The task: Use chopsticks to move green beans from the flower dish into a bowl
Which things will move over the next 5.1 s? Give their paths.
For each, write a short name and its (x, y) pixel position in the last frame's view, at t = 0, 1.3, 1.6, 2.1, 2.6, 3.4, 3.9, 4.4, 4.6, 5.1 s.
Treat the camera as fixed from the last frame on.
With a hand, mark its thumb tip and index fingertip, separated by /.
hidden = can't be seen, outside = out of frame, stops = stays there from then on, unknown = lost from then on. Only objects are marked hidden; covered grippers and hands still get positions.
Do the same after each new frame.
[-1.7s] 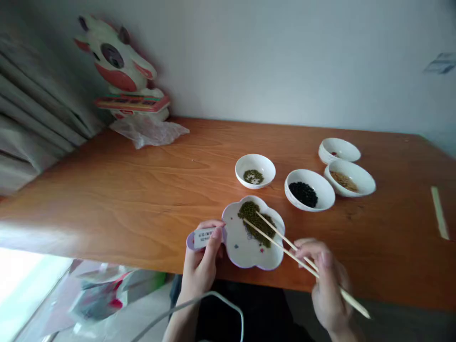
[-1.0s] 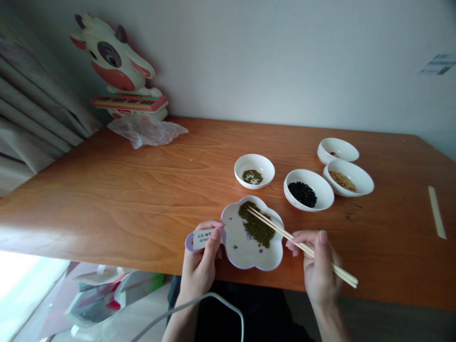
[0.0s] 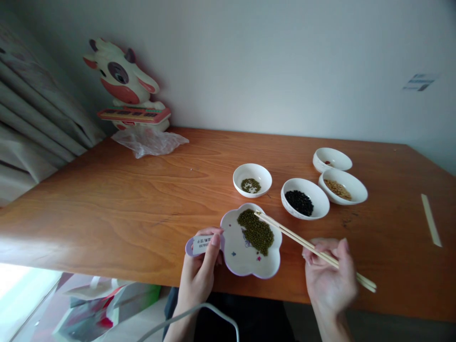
pair of wooden chopsticks: (315, 251) (321, 200) (318, 198) (322, 207) (307, 216) (300, 220) (312, 222) (317, 219) (314, 225) (316, 224)
left hand: (216, 236)/(220, 234) (219, 238)/(218, 236) (220, 238)/(218, 235) (217, 238)/(217, 234) (210, 235)/(212, 229) (212, 237)/(213, 232) stops
right hand: (346, 243)/(320, 252) (335, 188)/(308, 199) (332, 186)/(304, 197) (359, 185)/(314, 210) (331, 198)/(296, 222) (331, 200)/(293, 224) (329, 196)/(304, 230) (332, 188)/(312, 227) (324, 193)/(310, 235) (323, 191)/(314, 232)

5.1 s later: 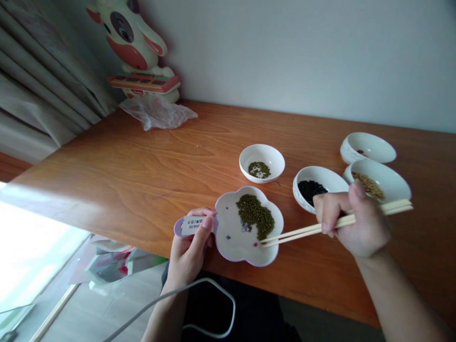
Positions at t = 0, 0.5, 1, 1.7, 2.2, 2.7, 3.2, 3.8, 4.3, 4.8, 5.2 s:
pair of wooden chopsticks: (336, 224) (347, 220) (349, 215) (311, 270) (308, 275) (313, 276) (318, 271) (321, 271) (323, 273) (350, 228) (340, 210)
right hand: (356, 184)/(330, 233) (371, 178)/(341, 229) (382, 177)/(338, 221) (385, 301)/(308, 267) (339, 279)/(299, 268) (351, 279)/(306, 270) (363, 274)/(316, 269) (370, 276)/(323, 273) (374, 279)/(329, 277) (422, 233)/(354, 228) (402, 207)/(336, 205)

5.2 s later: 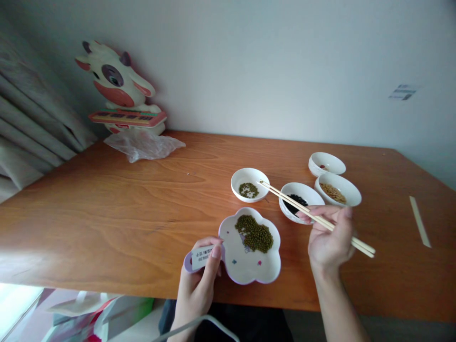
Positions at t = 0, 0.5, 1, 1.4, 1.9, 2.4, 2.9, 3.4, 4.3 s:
pair of wooden chopsticks: (316, 218) (303, 226) (300, 229) (301, 230) (300, 230) (300, 230) (299, 231) (309, 235) (334, 302)
right hand: (352, 210)/(313, 214) (326, 221)/(296, 222) (322, 226)/(294, 226) (323, 227)/(294, 227) (323, 227)/(294, 228) (322, 228)/(293, 227) (319, 227)/(292, 227) (346, 229)/(305, 232) (339, 286)/(315, 294)

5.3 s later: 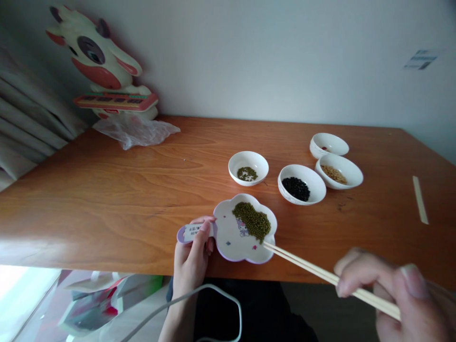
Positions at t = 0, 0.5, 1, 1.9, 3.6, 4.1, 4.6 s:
pair of wooden chopsticks: (349, 287) (344, 284) (343, 287) (341, 281) hidden hidden hidden
left hand: (207, 222)/(212, 221) (209, 223)/(213, 222) (209, 224)/(214, 222) (211, 226)/(215, 224) (214, 224)/(219, 226) (214, 225)/(220, 225) (217, 228)/(217, 224)
right hand: (399, 279)/(350, 298) (334, 257)/(312, 268) (343, 257)/(312, 284) (350, 258)/(313, 273) unknown

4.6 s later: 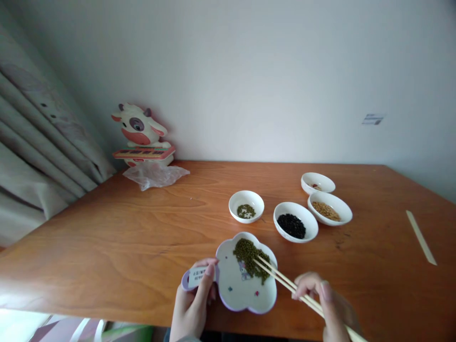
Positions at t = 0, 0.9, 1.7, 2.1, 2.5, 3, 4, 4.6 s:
pair of wooden chopsticks: hidden (292, 285) (295, 274) (297, 272) (304, 270) (301, 231) (295, 233) (291, 229)
flower-shaped dish with purple handle: (246, 273) (245, 272) (247, 271) (248, 273) (247, 271) (247, 271) (236, 265) (241, 265)
left hand: (217, 266)/(217, 263) (213, 264)/(216, 264) (216, 264)/(217, 266) (215, 267)/(218, 268) (215, 265)/(217, 265) (215, 265)/(217, 265) (203, 263)/(203, 264) (208, 264)/(205, 265)

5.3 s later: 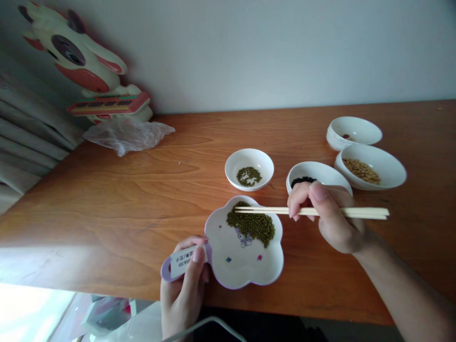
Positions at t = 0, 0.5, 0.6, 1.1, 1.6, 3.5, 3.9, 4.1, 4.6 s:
pair of wooden chopsticks: (312, 211) (324, 212) (332, 209) (347, 209) (340, 211) hidden (315, 260) (321, 265) (310, 252)
left hand: (199, 247)/(200, 243) (200, 247)/(201, 243) (200, 247)/(202, 243) (201, 246)/(201, 242) (201, 246)/(201, 241) (209, 247)/(218, 240) (211, 252)/(217, 241) stops
right hand: (313, 190)/(295, 219) (326, 186)/(302, 220) (340, 179)/(308, 220) (363, 163)/(336, 225) (353, 169)/(331, 227) unknown

